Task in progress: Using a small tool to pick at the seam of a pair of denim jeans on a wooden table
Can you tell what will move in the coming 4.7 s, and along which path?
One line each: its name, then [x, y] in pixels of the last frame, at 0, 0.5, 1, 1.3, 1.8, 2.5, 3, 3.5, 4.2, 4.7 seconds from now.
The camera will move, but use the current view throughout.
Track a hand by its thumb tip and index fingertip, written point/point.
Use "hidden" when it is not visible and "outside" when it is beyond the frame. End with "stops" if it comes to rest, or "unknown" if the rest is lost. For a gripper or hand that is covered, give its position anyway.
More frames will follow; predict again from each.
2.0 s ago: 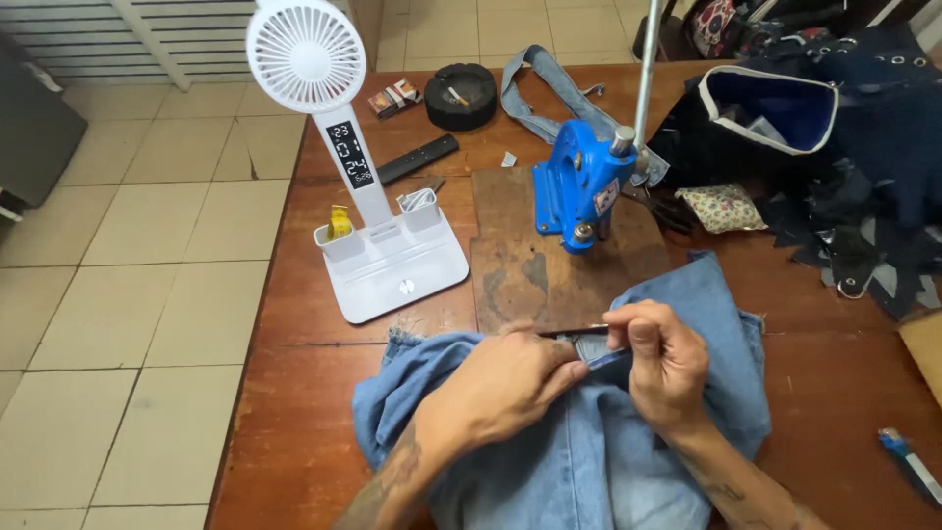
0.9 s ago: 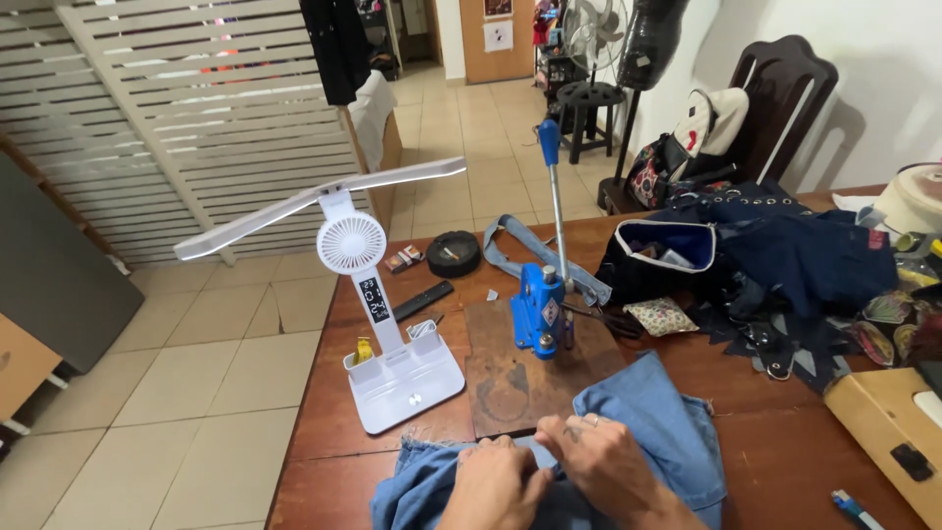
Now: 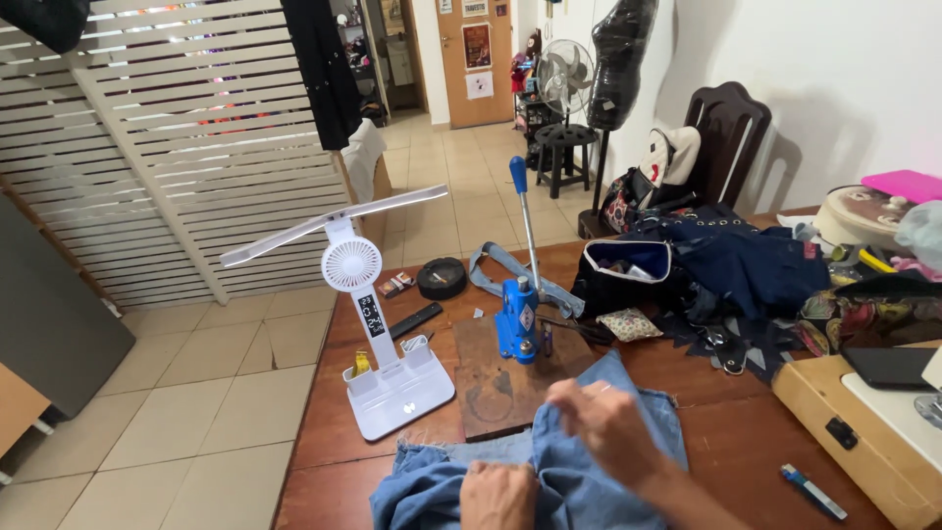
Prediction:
light blue denim jeans: [552, 478] [556, 459] [545, 469] [550, 480] [550, 479] [548, 487] [549, 501] stops
red-handled seam ripper: hidden hidden [545, 422] [539, 415] [544, 427] [555, 440] [553, 452] [551, 456] [555, 460] [548, 452]
left hand: [540, 482]/[524, 485] [515, 473]/[524, 500] [521, 455]/[495, 480] [528, 448]/[509, 467] [529, 444]/[524, 460] [522, 456]/[521, 469] [525, 466]/[519, 476] [524, 470]/[519, 480] [515, 456]/[512, 468] [515, 457]/[510, 468]
right hand: [560, 401]/[549, 407] [502, 460]/[514, 458] [527, 422]/[522, 430] [531, 417]/[529, 416] [549, 423]/[542, 423] [561, 422]/[556, 434] [557, 433]/[552, 448] [553, 434]/[551, 454] [554, 435]/[555, 460] [553, 430]/[547, 447]

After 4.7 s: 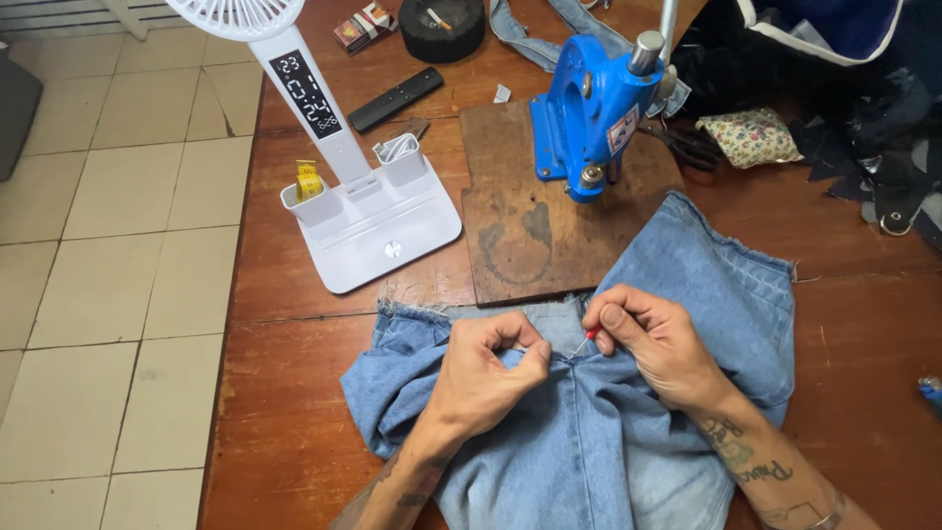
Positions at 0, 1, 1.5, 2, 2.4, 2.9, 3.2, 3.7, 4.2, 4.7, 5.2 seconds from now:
red-handled seam ripper: [590, 336] [586, 399] [636, 293] [636, 318] [596, 338] [635, 316] [630, 318] [625, 328] [601, 339] [631, 312] [614, 335]
left hand: [544, 348]/[536, 364] [547, 351]/[543, 366] [582, 383]/[561, 388] [577, 366]/[552, 378] [567, 357]/[569, 362] [582, 371]/[554, 350] [580, 377]/[554, 384] [583, 375]/[553, 368] [584, 379]/[544, 390] [573, 367]/[559, 389] [575, 375]/[561, 397]
right hand: [603, 309]/[589, 325] [581, 371]/[581, 397] [653, 297]/[641, 285] [623, 324]/[623, 320] [593, 348]/[585, 333] [632, 323]/[612, 325] [624, 325]/[608, 328] [610, 334]/[607, 335] [587, 350]/[577, 329] [626, 319]/[609, 331] [614, 327]/[601, 343]

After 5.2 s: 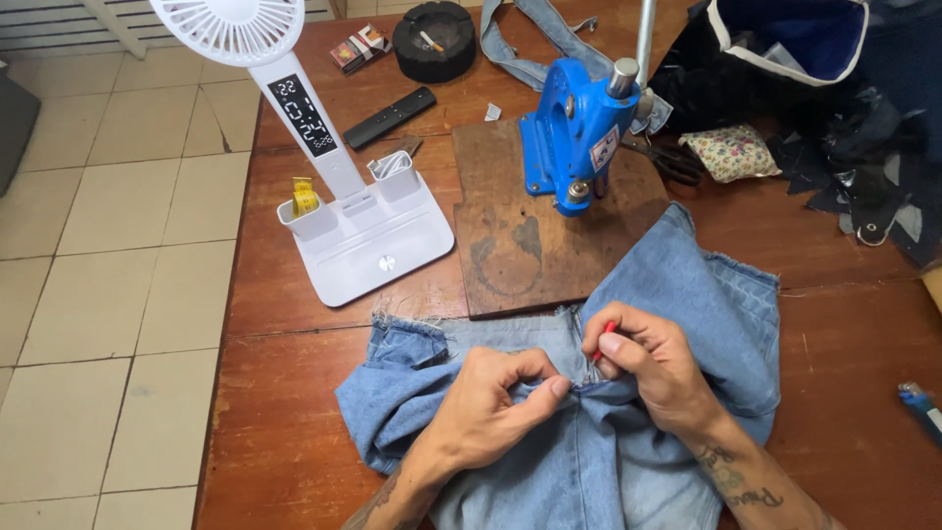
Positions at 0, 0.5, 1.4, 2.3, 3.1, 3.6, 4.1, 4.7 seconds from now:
light blue denim jeans: [584, 427] [582, 431] [583, 430] [583, 435] [583, 439] [581, 444] [581, 435] [575, 407]
red-handled seam ripper: [602, 343] [595, 346] [590, 346] [603, 368] [596, 355] [589, 378] [645, 333] [626, 318]
left hand: [564, 383]/[551, 405] [560, 383]/[543, 404] [551, 369]/[534, 393] [543, 364]/[524, 391] [543, 378]/[526, 398] [551, 381]/[534, 399] [573, 395]/[538, 373] [553, 359]/[532, 351]
right hand: [602, 336]/[590, 352] [592, 342]/[584, 360] [589, 334]/[578, 357] [597, 367]/[595, 391] [597, 344]/[586, 371] [594, 378]/[578, 402] [632, 339]/[611, 322] [584, 282]/[568, 265]

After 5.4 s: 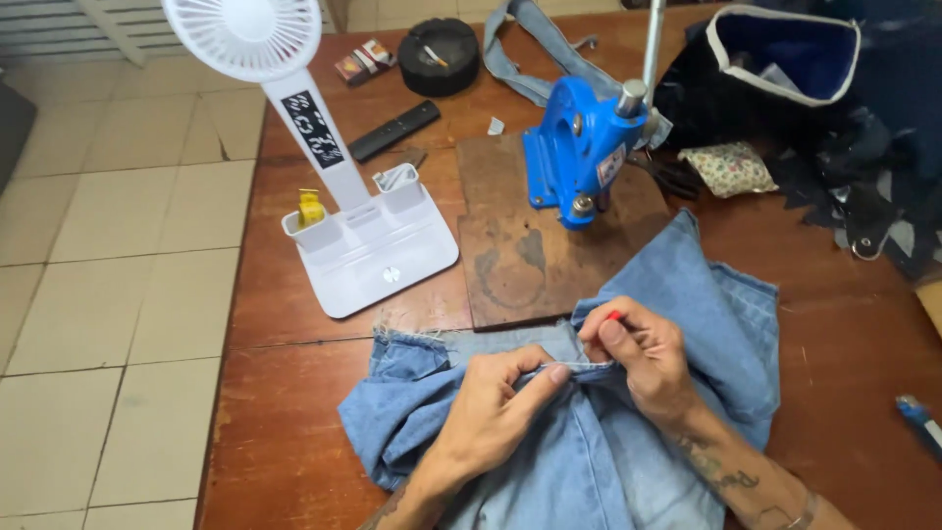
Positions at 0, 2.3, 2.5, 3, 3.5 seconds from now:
light blue denim jeans: [581, 420] [584, 415] [590, 421] [598, 402] [600, 410]
red-handled seam ripper: [612, 318] [620, 275] [626, 277] [614, 276] [613, 278]
right hand: [607, 324]/[586, 339] [621, 275]/[598, 271] [624, 281]/[599, 273] [615, 274]/[590, 270] [615, 276]/[589, 271]

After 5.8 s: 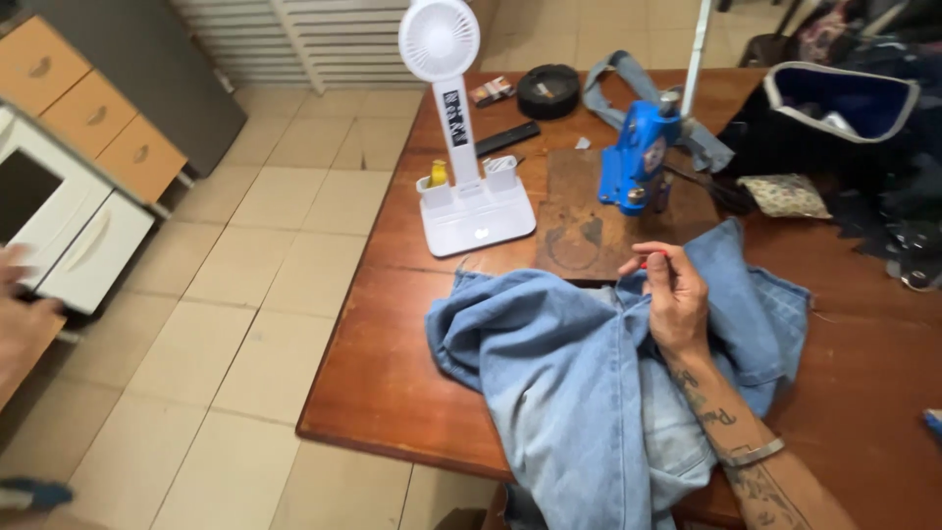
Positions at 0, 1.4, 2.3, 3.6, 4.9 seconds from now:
light blue denim jeans: [618, 365] [611, 371] [607, 345] [612, 347] [611, 352]
red-handled seam ripper: [651, 255] hidden [618, 277] [635, 319] [632, 320]
left hand: [60, 298]/[29, 245] [593, 341]/[582, 334] [598, 318]/[581, 322] [588, 312]/[585, 325] [593, 311]/[596, 314]
right hand: [656, 253]/[637, 252] outside [621, 277]/[606, 269] [651, 301]/[631, 318] [640, 296]/[621, 317]

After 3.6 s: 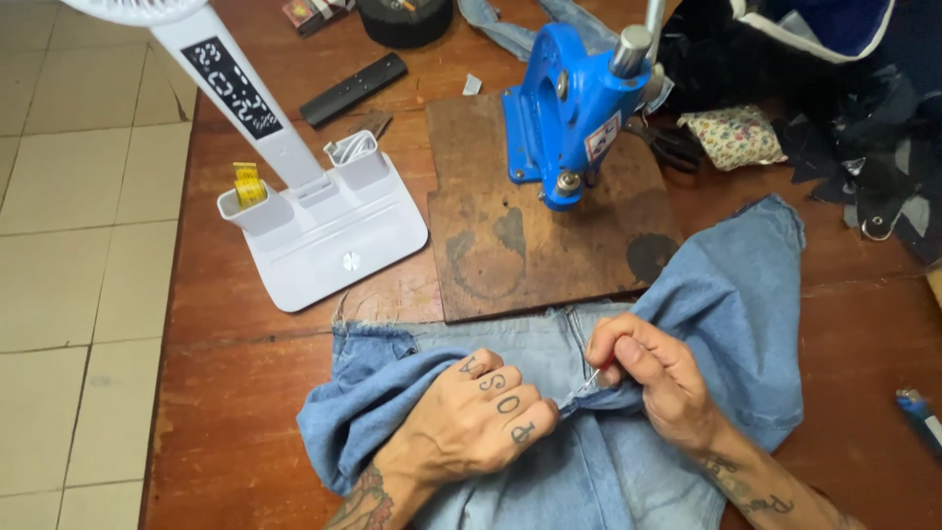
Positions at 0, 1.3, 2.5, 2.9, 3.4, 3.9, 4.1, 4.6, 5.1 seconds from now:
left hand: [548, 402]/[543, 409] [556, 402]/[557, 393] [556, 397]/[555, 387] [554, 391]/[549, 383] [552, 396]/[545, 391] [552, 395]/[545, 389] [551, 395]/[546, 389] [552, 397]/[547, 389] [598, 404]/[554, 391]
right hand: [622, 341]/[596, 362] [604, 331]/[581, 359] [599, 334]/[581, 366] [623, 329]/[599, 352] [612, 327]/[588, 350] [615, 324]/[590, 346] [610, 329]/[587, 352] [621, 351]/[603, 384] [663, 368]/[625, 361]

